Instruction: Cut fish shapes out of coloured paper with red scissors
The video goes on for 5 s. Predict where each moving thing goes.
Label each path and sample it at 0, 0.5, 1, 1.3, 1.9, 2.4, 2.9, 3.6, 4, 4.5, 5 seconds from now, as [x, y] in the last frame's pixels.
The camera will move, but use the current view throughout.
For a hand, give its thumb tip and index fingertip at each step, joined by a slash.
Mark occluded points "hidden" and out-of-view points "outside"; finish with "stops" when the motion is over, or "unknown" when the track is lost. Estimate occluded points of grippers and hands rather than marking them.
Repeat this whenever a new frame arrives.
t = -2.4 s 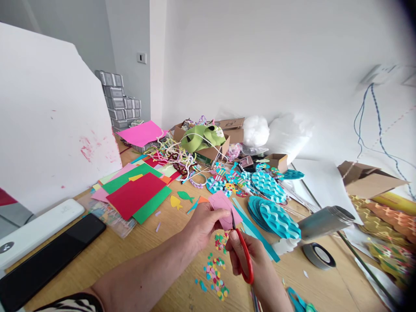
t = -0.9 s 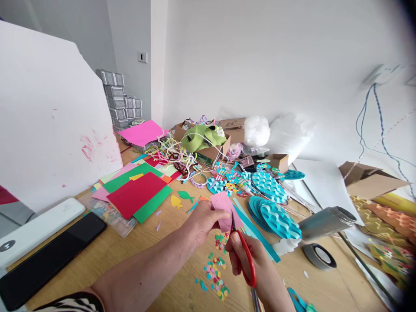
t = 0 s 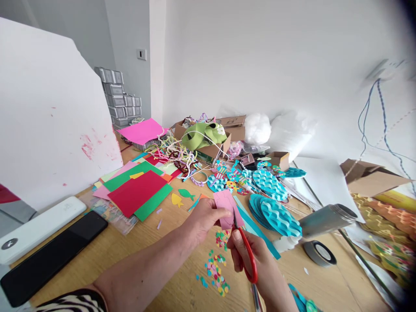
small piece of pink paper: [227, 208] [227, 208] [227, 209] [227, 209] [227, 210] [227, 211] [228, 211] [232, 214] stops
right hand: [227, 229]/[227, 248] [230, 228]/[228, 249] [230, 228]/[227, 248] [230, 230]/[229, 250] [232, 229]/[228, 251] [233, 230]/[228, 251] [233, 234]/[226, 247] [228, 236]/[233, 255] [234, 232]/[229, 248] [228, 241]/[233, 254] [227, 239]/[233, 254]

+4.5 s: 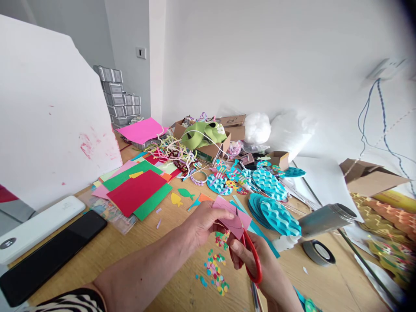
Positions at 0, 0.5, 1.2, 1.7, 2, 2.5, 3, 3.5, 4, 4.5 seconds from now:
right hand: [227, 240]/[232, 253] [227, 238]/[233, 253] [233, 235]/[225, 246] [231, 229]/[227, 246] [232, 230]/[227, 247] [232, 233]/[225, 245] [233, 230]/[225, 245] stops

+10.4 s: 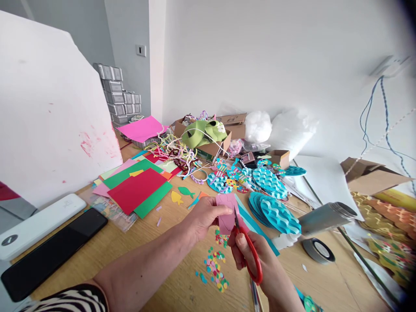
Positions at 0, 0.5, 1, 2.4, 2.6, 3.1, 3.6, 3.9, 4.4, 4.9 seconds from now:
right hand: [234, 232]/[229, 247] [233, 232]/[227, 247] [234, 231]/[227, 247] [235, 230]/[230, 248] [235, 231]/[230, 250] [235, 232]/[232, 255] [234, 232]/[229, 249] [233, 232]/[228, 249] [235, 235]/[238, 267] [234, 236]/[235, 260]

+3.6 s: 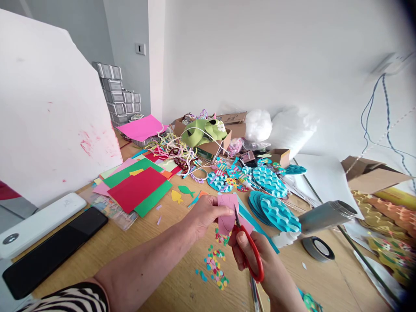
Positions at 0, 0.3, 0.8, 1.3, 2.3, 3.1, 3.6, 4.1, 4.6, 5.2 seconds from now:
small piece of pink paper: [228, 213] [228, 213] [228, 214] [228, 214] [228, 211] [229, 211] [229, 216] [228, 215] [230, 218] [230, 221]
right hand: [234, 230]/[229, 247] [233, 230]/[228, 247] [234, 234]/[238, 265] [234, 234]/[234, 258] [236, 233]/[234, 256] [236, 234]/[234, 253] [236, 234]/[234, 255] [238, 234]/[232, 255] [239, 233]/[237, 261] [237, 235]/[240, 267]

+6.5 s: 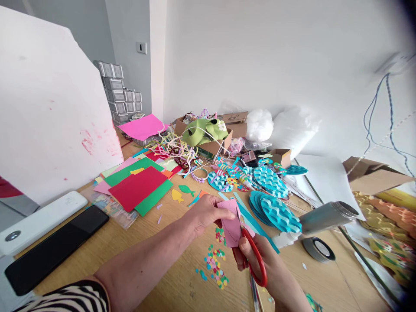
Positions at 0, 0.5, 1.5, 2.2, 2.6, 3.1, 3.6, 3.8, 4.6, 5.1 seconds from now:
red-handled scissors: [249, 239] [249, 239] [249, 240] [248, 239] [248, 240] [247, 241] [248, 243] [248, 244] [249, 244] [252, 250]
right hand: [237, 236]/[240, 266] [237, 235]/[243, 269] [237, 235]/[243, 267] [236, 235]/[243, 267] [236, 234]/[241, 265] [235, 235]/[242, 269] [235, 238]/[243, 271] [235, 239]/[243, 272] [235, 241]/[243, 274] [238, 247]/[246, 277]

